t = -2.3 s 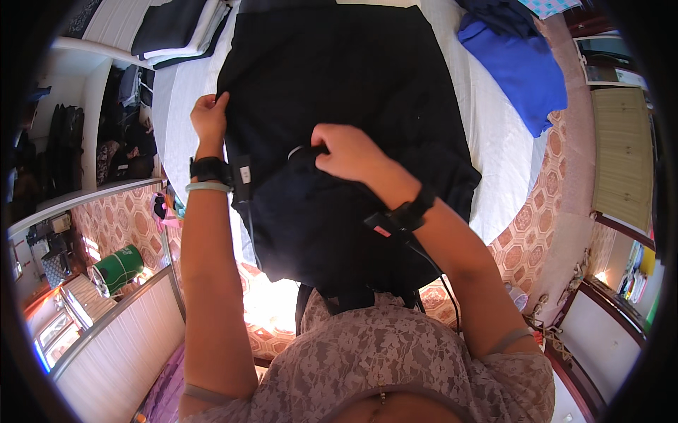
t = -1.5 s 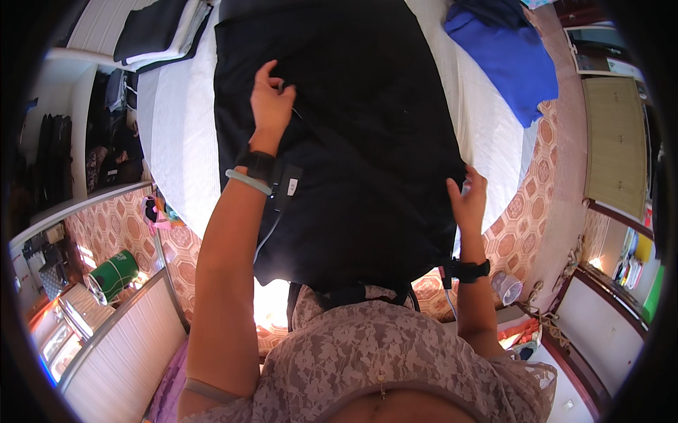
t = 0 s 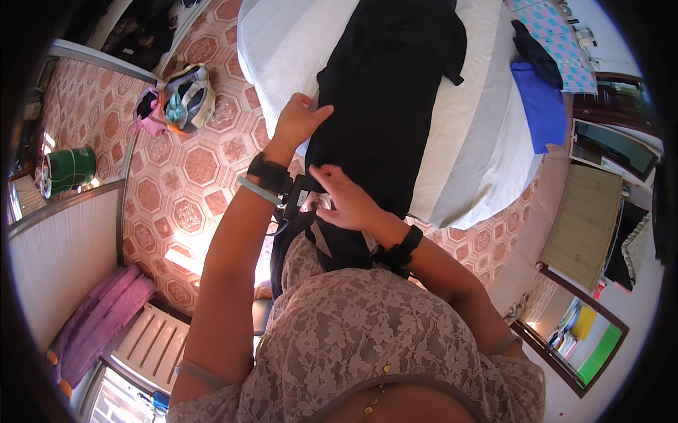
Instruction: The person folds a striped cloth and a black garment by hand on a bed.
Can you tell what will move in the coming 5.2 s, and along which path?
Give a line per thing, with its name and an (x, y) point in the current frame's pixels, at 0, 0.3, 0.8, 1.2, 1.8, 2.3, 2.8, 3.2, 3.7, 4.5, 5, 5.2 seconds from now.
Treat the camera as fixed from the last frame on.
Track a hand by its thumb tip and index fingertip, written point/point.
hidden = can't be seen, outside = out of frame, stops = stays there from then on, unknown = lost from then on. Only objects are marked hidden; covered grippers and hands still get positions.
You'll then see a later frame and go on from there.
black trousers: (383, 100) (382, 83) (369, 74) (359, 81) (363, 71) (446, 38) (446, 121) (446, 115) (446, 115) (411, 112) (414, 107) (420, 109)
left hand: (327, 111)/(309, 107) (330, 158)/(312, 146) (278, 183)/(273, 175) (292, 189)/(275, 172) (263, 200)/(257, 183) (108, 130)/(112, 106) (273, 35)/(281, 24) (410, 114)/(418, 94) (321, 78)/(317, 60) (286, 95)/(266, 90) (303, 93)/(294, 87) (317, 87)/(305, 79)
right hand: (323, 202)/(319, 164) (435, 98)/(429, 95) outside outside outside (567, 105)/(571, 103) (536, 161)/(539, 160) (439, 132)/(448, 114) (484, 140)/(494, 124) (369, 92)/(386, 78) (363, 56)/(366, 56) (370, 87)/(361, 82)

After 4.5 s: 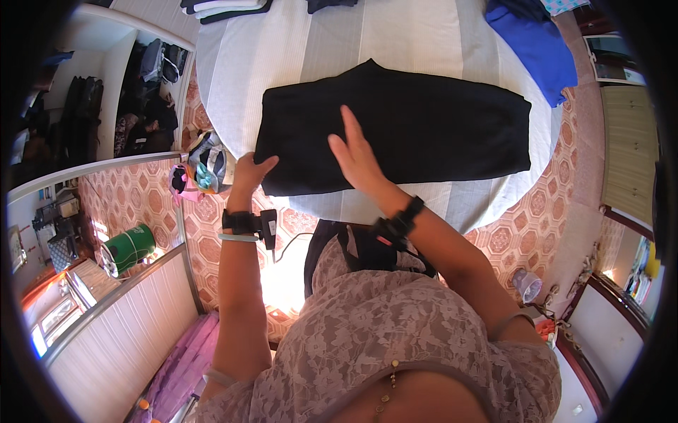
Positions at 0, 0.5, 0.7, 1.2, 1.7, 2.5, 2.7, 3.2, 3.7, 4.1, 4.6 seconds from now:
black trousers: (392, 127) (386, 128) (391, 129) (424, 122) (428, 127) (428, 129) (434, 128) (468, 125) (467, 123) (458, 124) (467, 127)
left hand: (275, 157)/(259, 155) (281, 158)/(274, 151) (288, 150)/(277, 144) (401, 154)/(388, 136) (370, 107)/(375, 81) (342, 147)/(322, 137) (353, 148)/(333, 126) (453, 141)/(438, 99) (432, 179)/(449, 148) (408, 173)/(441, 151) (429, 117)/(437, 96)
right hand: (334, 136)/(350, 107) (313, 102)/(326, 90) (333, 130)/(332, 118) (421, 182)/(412, 187) (363, 186)/(364, 151) (453, 145)/(464, 122) (375, 140)/(388, 112) (474, 129)/(436, 120) (436, 119)/(428, 104) (427, 115)/(421, 101) (435, 186)/(435, 162)

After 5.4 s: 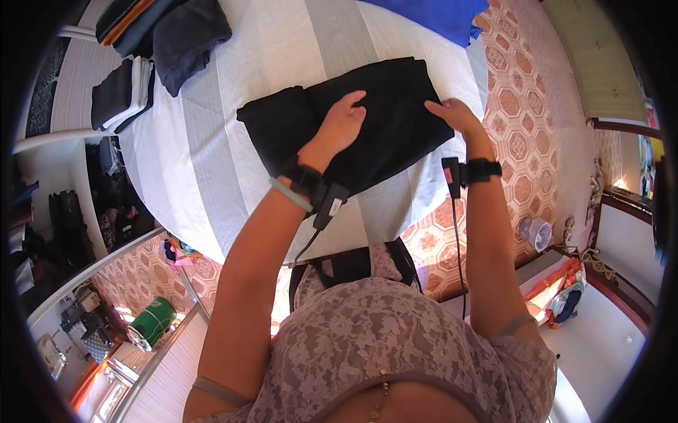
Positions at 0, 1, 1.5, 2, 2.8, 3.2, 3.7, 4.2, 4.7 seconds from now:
black trousers: (350, 125) (319, 139) (319, 142) (321, 143) (310, 148) (313, 146) stops
left hand: (363, 111)/(364, 94) (336, 89)/(320, 74) (315, 90)/(309, 82) (259, 105)/(251, 96) (312, 195)/(319, 166) (320, 199)/(330, 174) (323, 200)/(328, 185) (289, 176)/(274, 158) (275, 117)/(267, 113)
right hand: (425, 110)/(437, 114) (367, 171)/(358, 141) (380, 173)/(368, 161) (359, 156)/(360, 147) (348, 121)/(350, 92) (313, 136)/(325, 112) (279, 118)/(298, 83) (353, 95)/(357, 91) (343, 108)/(352, 103)

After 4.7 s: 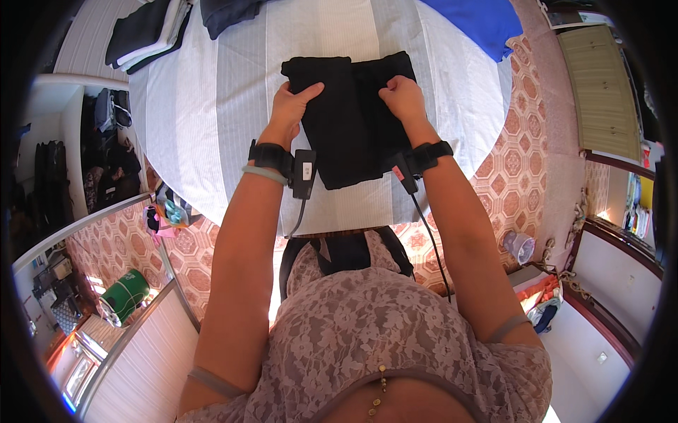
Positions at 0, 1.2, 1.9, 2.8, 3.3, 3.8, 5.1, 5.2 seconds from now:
black trousers: (355, 116) (395, 120) (394, 115) (387, 122) (388, 114) (380, 102) (396, 108) (396, 108)
left hand: (322, 81)/(306, 78) (410, 104)/(407, 61) (403, 114)/(407, 102) (387, 72)/(387, 59) (350, 63)/(351, 37) (388, 177)/(406, 132) (402, 146)/(410, 130) (402, 146)/(408, 132)
right hand: (384, 89)/(391, 87) (413, 56)/(413, 62) (393, 70)/(402, 73) (406, 130)/(414, 125) (407, 147)/(420, 140) (403, 133)/(417, 128) (420, 150)/(419, 151) (418, 151)/(418, 152)

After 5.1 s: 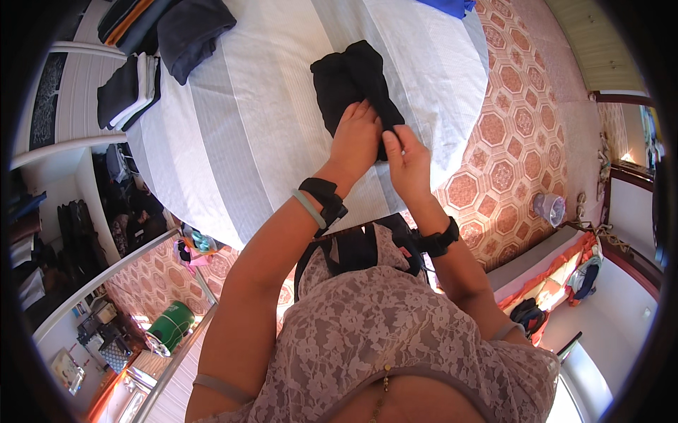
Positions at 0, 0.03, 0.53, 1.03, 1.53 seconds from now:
black trousers: (357, 97) (357, 97) (369, 103) (372, 109) (351, 117)
left hand: (378, 133)/(381, 114) (378, 133)/(380, 117) (395, 148)/(403, 134) (417, 145)/(416, 138) (405, 151)/(412, 133)
right hand: (389, 132)/(390, 134) (386, 134)/(389, 135) (396, 156)/(403, 148) (373, 81)/(379, 70) (325, 74)/(314, 69)

